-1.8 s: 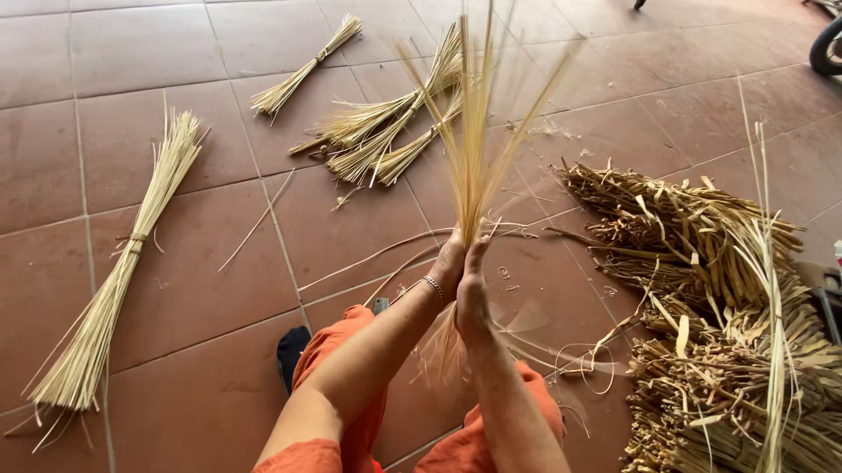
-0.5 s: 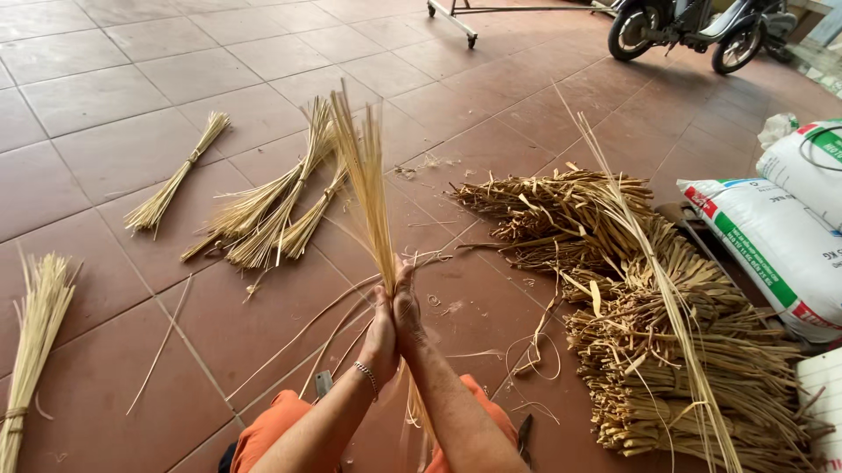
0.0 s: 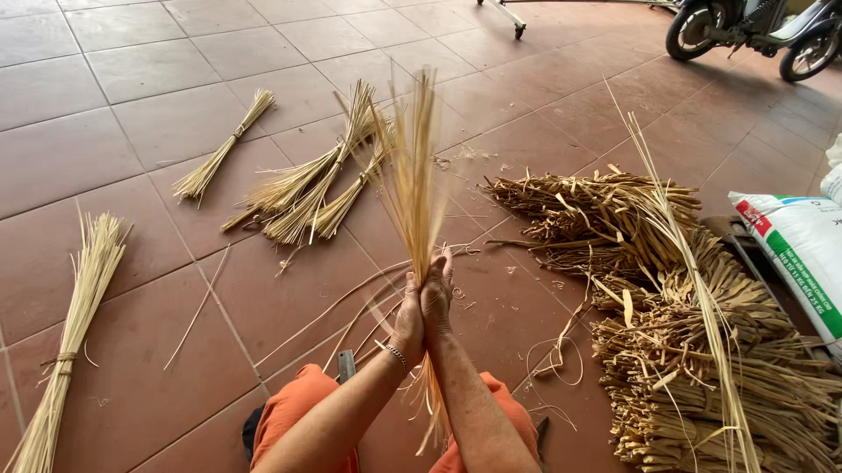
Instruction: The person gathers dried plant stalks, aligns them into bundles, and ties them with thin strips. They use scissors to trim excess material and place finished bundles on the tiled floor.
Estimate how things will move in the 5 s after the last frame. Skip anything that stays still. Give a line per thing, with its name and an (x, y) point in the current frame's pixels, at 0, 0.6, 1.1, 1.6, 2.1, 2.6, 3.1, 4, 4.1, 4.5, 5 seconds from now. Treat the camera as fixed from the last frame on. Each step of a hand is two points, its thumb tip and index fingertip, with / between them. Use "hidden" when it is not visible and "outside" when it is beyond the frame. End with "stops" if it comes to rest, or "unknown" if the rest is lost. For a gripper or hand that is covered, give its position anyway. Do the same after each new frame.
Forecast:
untied bundle of pale plant strips: (421, 263) (460, 273) (425, 271) (375, 283) (380, 288) (394, 294) (355, 308) (447, 283) (444, 281) (451, 238) (488, 277)
left hand: (407, 276)/(433, 271) (432, 281)/(454, 312) (406, 236)/(423, 210) (364, 272)/(401, 230) (379, 271)/(390, 250) (394, 272)/(409, 251) (352, 290)/(376, 254) (455, 299)/(449, 265) (458, 295)/(453, 268) (463, 247)/(464, 239) (518, 302)/(499, 255)
right hand: (442, 246)/(444, 237) (494, 259)/(474, 226) (410, 279)/(428, 247) (369, 279)/(370, 234) (397, 262)/(389, 227) (415, 270)/(404, 235) (394, 297)/(388, 245) (469, 266)/(469, 245) (473, 262)/(455, 248) (425, 333)/(445, 267) (438, 335)/(455, 294)

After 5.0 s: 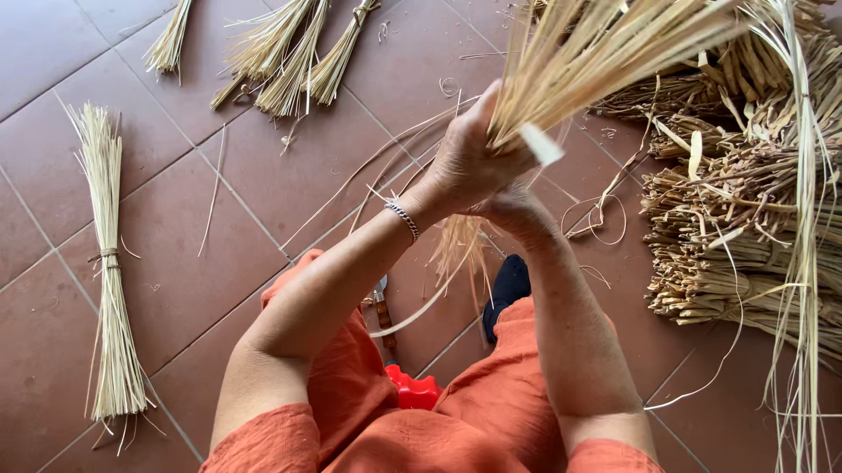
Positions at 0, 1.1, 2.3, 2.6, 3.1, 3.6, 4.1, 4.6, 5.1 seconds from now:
untied bundle of pale plant strips: (516, 121) (579, 127) (628, 122) (577, 116) (636, 128) (617, 132) (613, 129) (600, 119) (612, 130)
left hand: (553, 151)/(529, 87) (475, 258)/(470, 237) (488, 262)/(490, 258) (491, 237)/(486, 240) (447, 258)/(444, 273) (390, 173)/(421, 187) (409, 231)/(413, 230) (422, 213)/(432, 211) (409, 208)/(408, 197)
right hand: (456, 198)/(475, 148) (603, 103)/(563, 137) (669, 83)/(615, 85) (557, 107)/(544, 111) (680, 92)/(646, 98) (662, 86)/(633, 89) (653, 87)/(630, 80) (619, 82)/(602, 70) (648, 86)/(629, 76)

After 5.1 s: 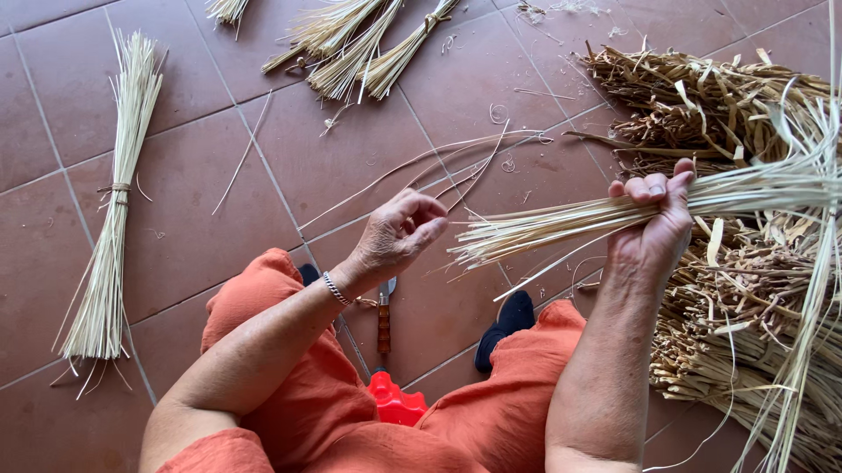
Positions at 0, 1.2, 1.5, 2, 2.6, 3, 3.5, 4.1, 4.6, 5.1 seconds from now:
untied bundle of pale plant strips: (651, 205) (645, 183) (599, 175) (565, 183) (661, 223) (655, 213) (641, 198) (612, 193) (593, 182) (604, 194)
left hand: (442, 228)/(442, 217) (468, 264)/(469, 259) (486, 270)/(490, 260) (479, 184)/(481, 180) (452, 230)/(459, 226) (426, 270)/(441, 298) (425, 282)/(424, 271) (430, 256)/(422, 218) (390, 193)/(414, 185) (382, 190)/(407, 179)
right hand: (696, 175)/(681, 160) (643, 161)/(628, 155) (585, 158)/(575, 153) (551, 175)/(536, 170) (696, 183)/(686, 183) (695, 184)/(680, 171) (683, 166)/(669, 151) (653, 161)/(634, 147) (587, 158)/(601, 138) (590, 165)/(585, 157)

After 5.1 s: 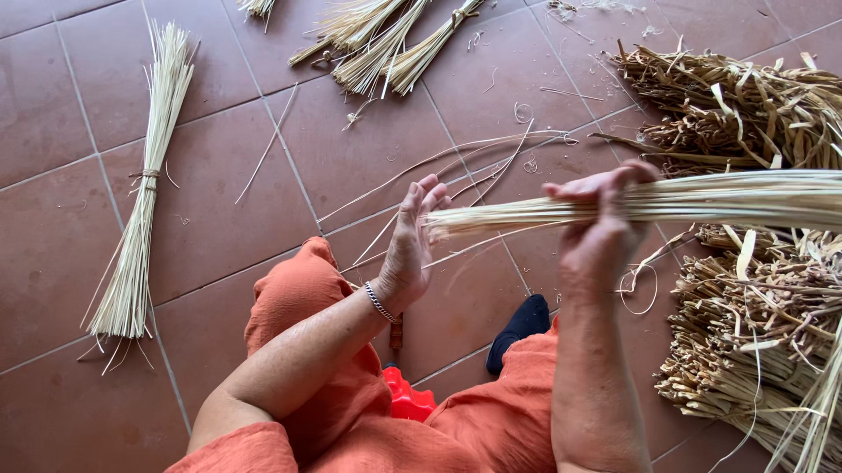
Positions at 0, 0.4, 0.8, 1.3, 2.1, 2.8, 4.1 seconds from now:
untied bundle of pale plant strips: (638, 202) (652, 215) (658, 221) (673, 226) (677, 227) (681, 233) (703, 238)
left hand: (409, 188)/(433, 178) (412, 188)/(441, 186) (438, 194)/(456, 192) (465, 229)/(475, 225) (462, 232)/(463, 221) (454, 222)/(441, 226) (452, 293)/(468, 274)
right hand: (626, 172)/(620, 163) (649, 183)/(639, 171) (641, 190)/(645, 174) (671, 194)/(671, 179) (683, 195)/(674, 181) (690, 200)/(666, 192) (724, 206)/(692, 201)

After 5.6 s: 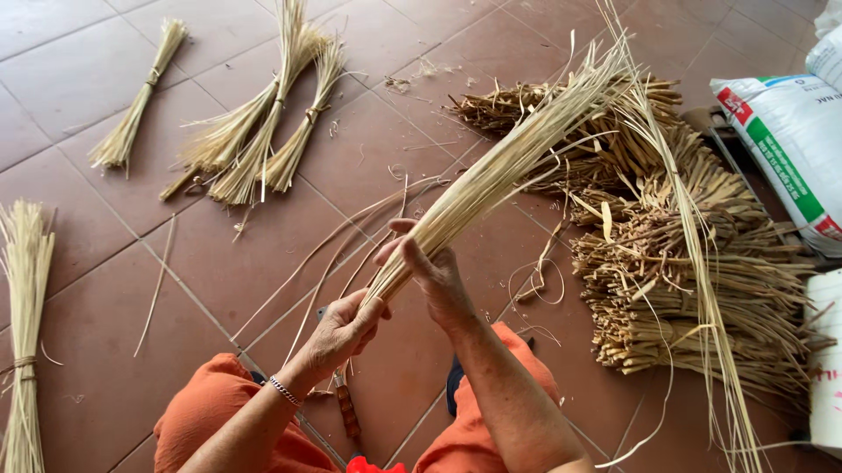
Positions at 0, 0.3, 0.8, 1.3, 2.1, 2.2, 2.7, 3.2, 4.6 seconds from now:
untied bundle of pale plant strips: (497, 171) (461, 162) (457, 157) (486, 194) (510, 239) (509, 238) (516, 235) (501, 223) (498, 212)
left hand: (380, 304)/(384, 319) (354, 289)/(360, 317) (351, 296)/(353, 315) (372, 316)/(364, 320) (306, 296)/(289, 284) (301, 291)/(287, 276) (291, 265)/(281, 259) (366, 304)/(330, 228) (358, 334)/(350, 298)
right hand: (410, 241)/(394, 225) (477, 209)/(439, 199) (507, 202)/(498, 208) (511, 202)/(490, 178) (568, 193)/(553, 189) (574, 195)/(554, 192) (568, 180)/(541, 193) (572, 181)/(543, 192) (552, 153)/(563, 182)

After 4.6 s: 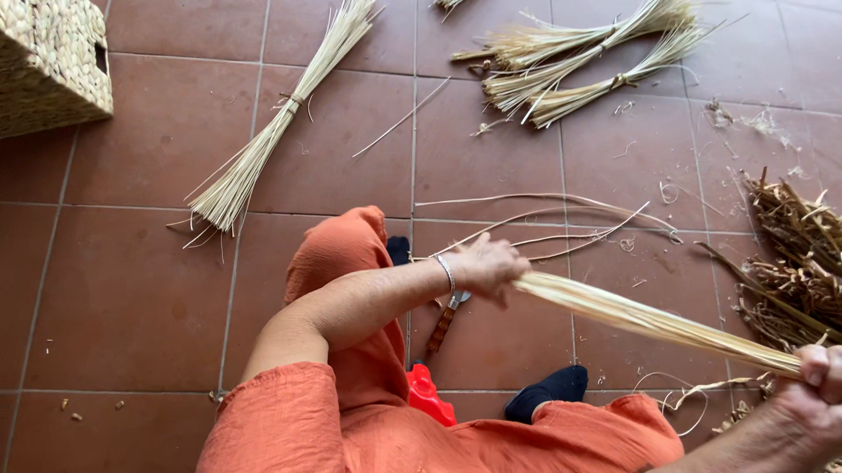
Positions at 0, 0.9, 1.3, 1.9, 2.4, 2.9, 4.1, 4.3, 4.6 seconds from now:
untied bundle of pale plant strips: (750, 352) (683, 425) (698, 448) (639, 376) (499, 229) (479, 239) (486, 239) stops
left hand: (500, 307)/(519, 274) (560, 401)/(571, 369) (551, 386)/(551, 372) (535, 369)/(543, 374) (528, 266)/(528, 284) (503, 288)/(509, 295) (505, 271)/(510, 273) (508, 272)/(515, 275) (510, 275)/(515, 283)
right hand: outside (664, 388)/(681, 378) (749, 428)/(724, 426) (702, 445)/(697, 367) (569, 394)/(560, 384) (534, 395)/(537, 381) (498, 396)/(516, 383) (496, 396)/(516, 382) (576, 433)/(581, 394)

